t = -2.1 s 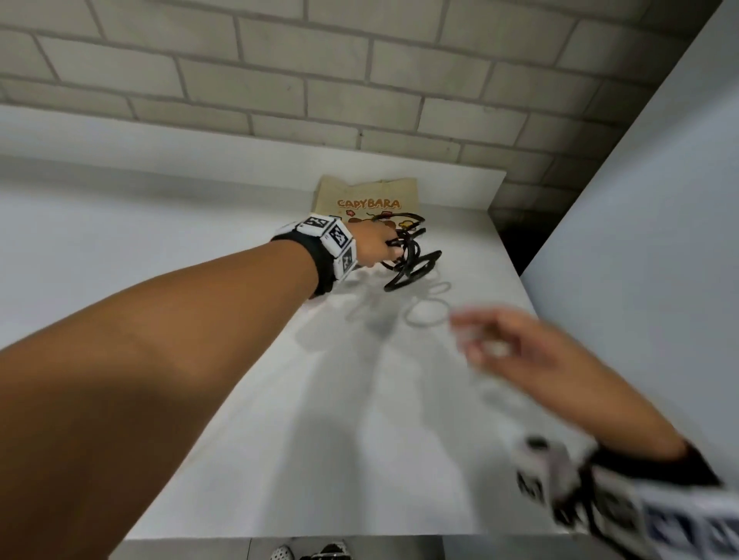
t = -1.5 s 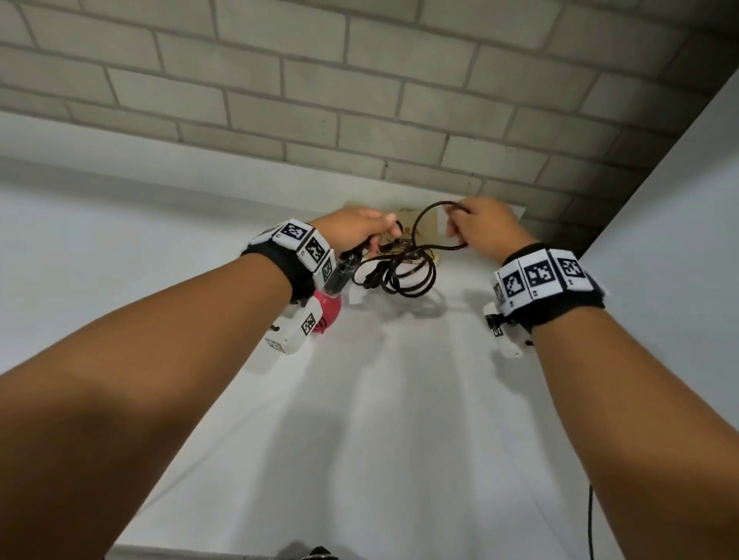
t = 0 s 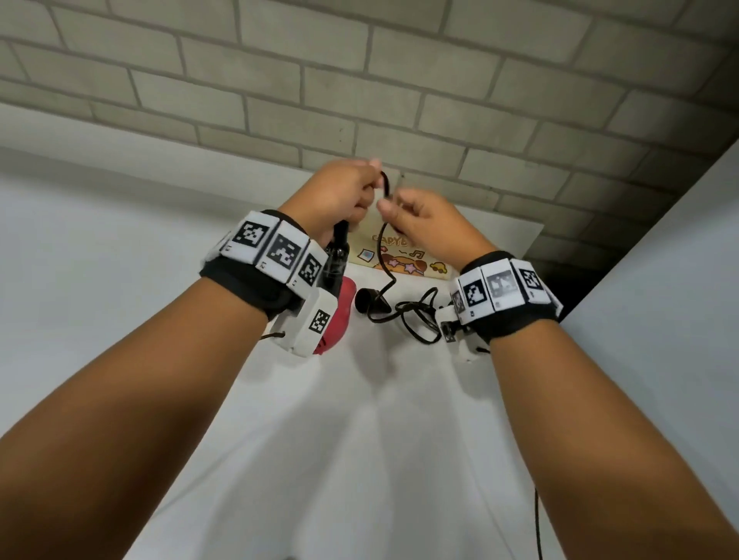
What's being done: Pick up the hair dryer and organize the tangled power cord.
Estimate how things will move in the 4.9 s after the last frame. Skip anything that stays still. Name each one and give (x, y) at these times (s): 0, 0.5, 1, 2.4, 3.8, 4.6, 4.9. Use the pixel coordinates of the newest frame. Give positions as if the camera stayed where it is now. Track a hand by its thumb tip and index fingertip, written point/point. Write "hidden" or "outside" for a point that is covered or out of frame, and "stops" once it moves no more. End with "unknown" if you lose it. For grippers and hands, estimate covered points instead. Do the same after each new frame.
red hair dryer with black handle and cord: (338, 300) (346, 312) (334, 305) (331, 318) (338, 332) (339, 296) (344, 319)
left hand: (378, 162)/(380, 182) (375, 157)/(380, 174) (370, 130)/(353, 159) (314, 131)/(317, 142) (269, 134)/(308, 119) (382, 137)/(367, 120) (411, 170)/(453, 224)
right hand: (379, 194)/(389, 226) (395, 158)/(375, 176) (435, 154)/(440, 209) (437, 249)/(431, 245) (445, 226)/(438, 266) (551, 1)/(505, 79) (469, 19)/(456, 84)

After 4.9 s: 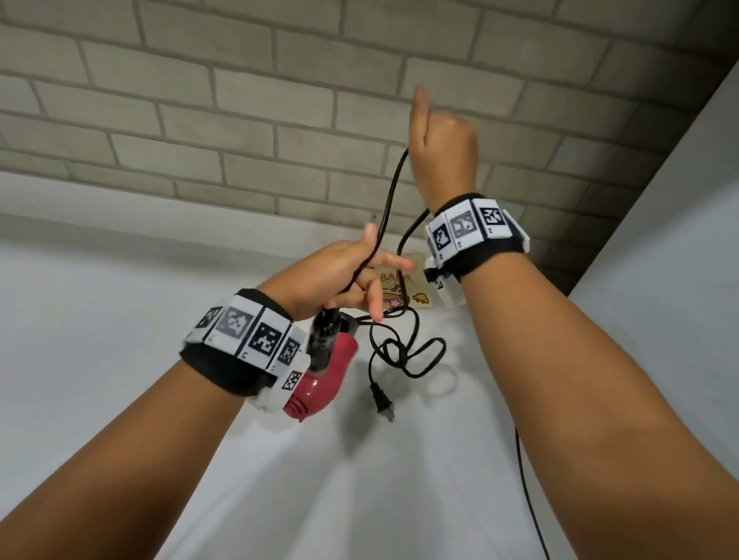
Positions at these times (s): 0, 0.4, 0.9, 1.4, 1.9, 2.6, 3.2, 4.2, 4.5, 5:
red hair dryer with black handle and cord: (324, 360) (342, 355) (349, 331) (342, 353) (348, 381) (333, 339) (354, 365) (311, 322) (304, 333) (305, 352)
left hand: (376, 222)/(419, 265) (305, 167)/(372, 184) (315, 183)/(337, 186) (375, 200)/(408, 251) (373, 218)/(392, 247) (317, 182)/(323, 183) (397, 216)/(400, 274) (252, 139)/(290, 156) (215, 152)/(244, 158) (202, 187)/(203, 197)
right hand: (416, 94)/(412, 143) (395, 220)/(402, 260) (377, 252)/(406, 292) (373, 158)/(404, 207) (388, 192)/(394, 235) (424, 267)/(419, 311) (415, 154)/(425, 210) (425, 262)/(426, 296) (423, 272)/(430, 306) (444, 282)/(440, 317)

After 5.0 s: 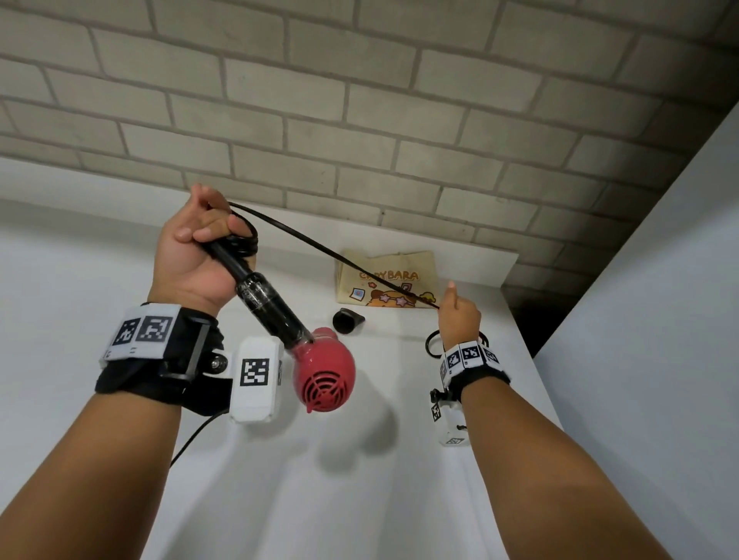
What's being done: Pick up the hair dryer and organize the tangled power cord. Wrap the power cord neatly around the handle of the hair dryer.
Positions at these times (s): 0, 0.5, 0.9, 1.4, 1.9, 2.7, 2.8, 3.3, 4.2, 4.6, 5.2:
red hair dryer with black handle and cord: (309, 350) (319, 325) (322, 342) (384, 389) (368, 403) (406, 334) (410, 334) (394, 347) (398, 376) (385, 367) (396, 361)
left hand: (208, 180)/(209, 190) (213, 195)/(221, 186) (341, 197)/(336, 210) (429, 250)/(418, 327) (430, 234)/(440, 311) (409, 200)/(429, 212) (421, 208)/(437, 224) (473, 235)/(461, 291) (435, 240)/(433, 262) (432, 241)/(439, 261) (466, 251)/(455, 279)
right hand: (453, 282)/(447, 318) (474, 285)/(473, 319) (610, 162)/(553, 225) (594, 79)/(570, 128) (510, 215)/(490, 252) (471, 297)/(476, 332) (477, 300)/(488, 336) (506, 204)/(504, 253) (457, 256)/(448, 293) (453, 302)/(450, 307) (466, 280)/(477, 273)

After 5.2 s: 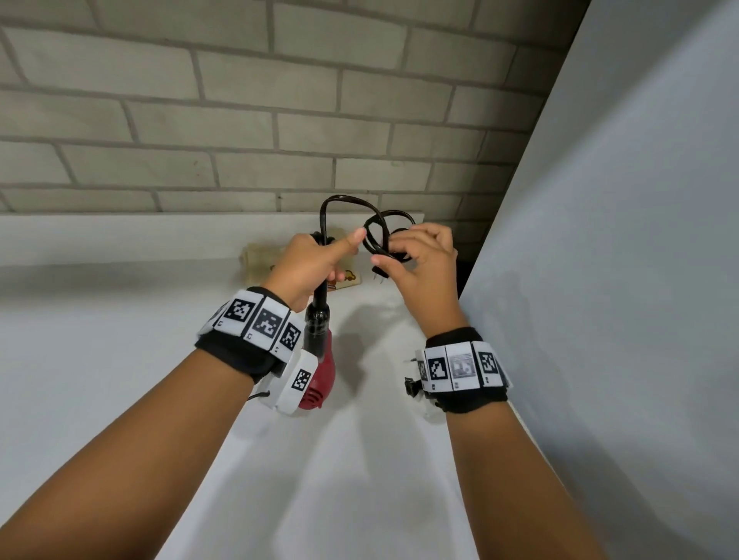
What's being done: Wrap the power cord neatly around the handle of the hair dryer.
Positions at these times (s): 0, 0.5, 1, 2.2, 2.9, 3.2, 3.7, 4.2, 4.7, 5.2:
red hair dryer with black handle and cord: (320, 356) (329, 357) (331, 365) stops
left hand: (365, 226)/(362, 256) (354, 233)/(360, 255) (349, 233)/(350, 255) (361, 248)/(362, 262) (355, 240)/(359, 261) (356, 234)/(354, 261) (355, 237)/(355, 262) (349, 239)/(347, 259) (341, 256)/(346, 268) (341, 278)/(340, 266)
right hand: (371, 255)/(381, 246) (396, 243)/(393, 227) (387, 272)/(382, 267) (393, 249)/(393, 231) (366, 242)/(374, 246) (394, 199)/(391, 216) (401, 201)/(401, 214) (359, 309)/(351, 289) (387, 252)/(374, 242) (376, 257)/(376, 250)

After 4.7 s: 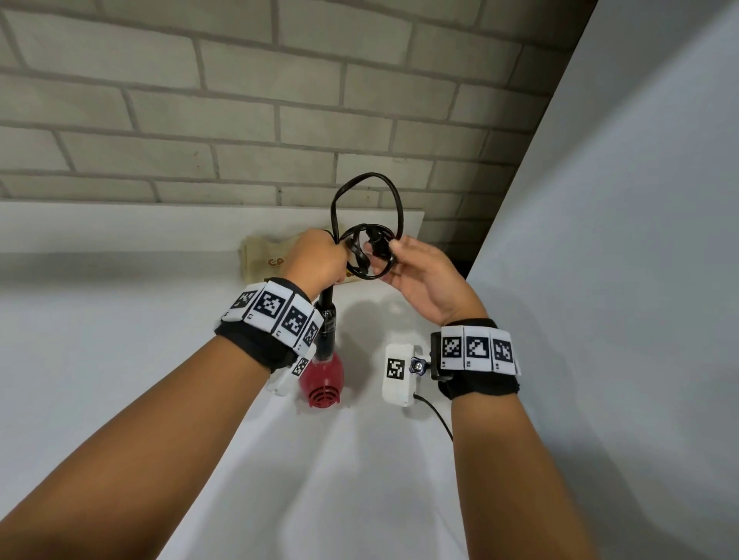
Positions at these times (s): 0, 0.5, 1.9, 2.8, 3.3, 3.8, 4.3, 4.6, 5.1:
red hair dryer with black handle and cord: (323, 361) (324, 360) (312, 349) (296, 348) (308, 359) (313, 356) (310, 353) (312, 355) (318, 358)
left hand: (340, 251)/(345, 263) (339, 273)/(338, 261) (324, 233)/(329, 244) (267, 231)/(274, 242) (354, 237)/(337, 255) (333, 234)/(334, 250) (311, 219)/(315, 242) (315, 217)/(319, 242) (317, 223)/(320, 252)
right hand: (386, 248)/(373, 238) (375, 253)/(376, 246) (429, 251)/(435, 225) (453, 283)/(448, 262) (395, 260)/(386, 245) (383, 254)/(389, 244) (404, 246)/(405, 230) (381, 259)/(377, 238) (353, 286)/(355, 240)

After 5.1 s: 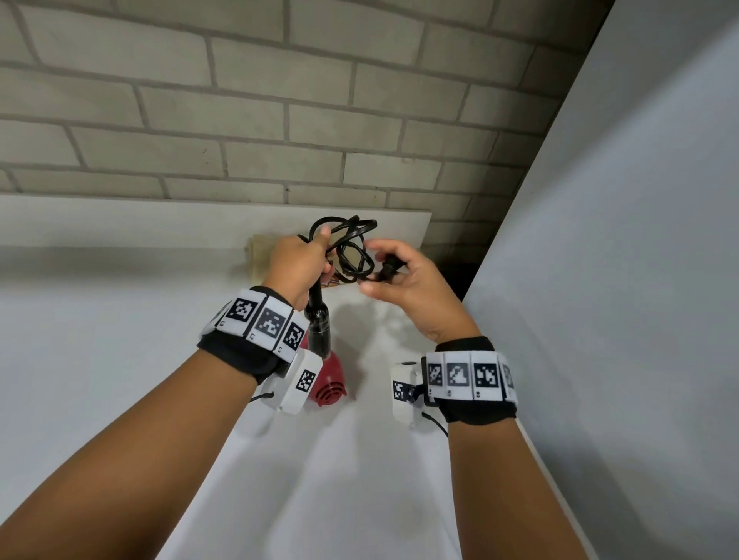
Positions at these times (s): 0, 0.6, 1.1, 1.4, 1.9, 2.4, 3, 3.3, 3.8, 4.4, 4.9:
red hair dryer with black handle and cord: (323, 358) (322, 350) (308, 366) (326, 355) (305, 354) (316, 358) (312, 357) (310, 360) (316, 360) (314, 362) (309, 357)
left hand: (325, 222)/(328, 252) (380, 258)/(372, 242) (395, 273)/(372, 276) (363, 250)/(359, 268) (354, 242)/(369, 252) (360, 248)/(354, 260) (359, 243)/(345, 269) (347, 243)/(336, 266) (348, 233)/(342, 263) (367, 243)/(347, 261) (325, 222)/(331, 241)
right hand: (360, 287)/(363, 241) (369, 257)/(380, 275) (383, 249)/(383, 270) (423, 234)/(384, 250) (396, 250)/(381, 258) (382, 248)/(370, 242) (378, 274)/(366, 251) (387, 267)/(394, 233) (387, 262)/(384, 260) (384, 259)/(390, 233) (475, 243)/(466, 238)

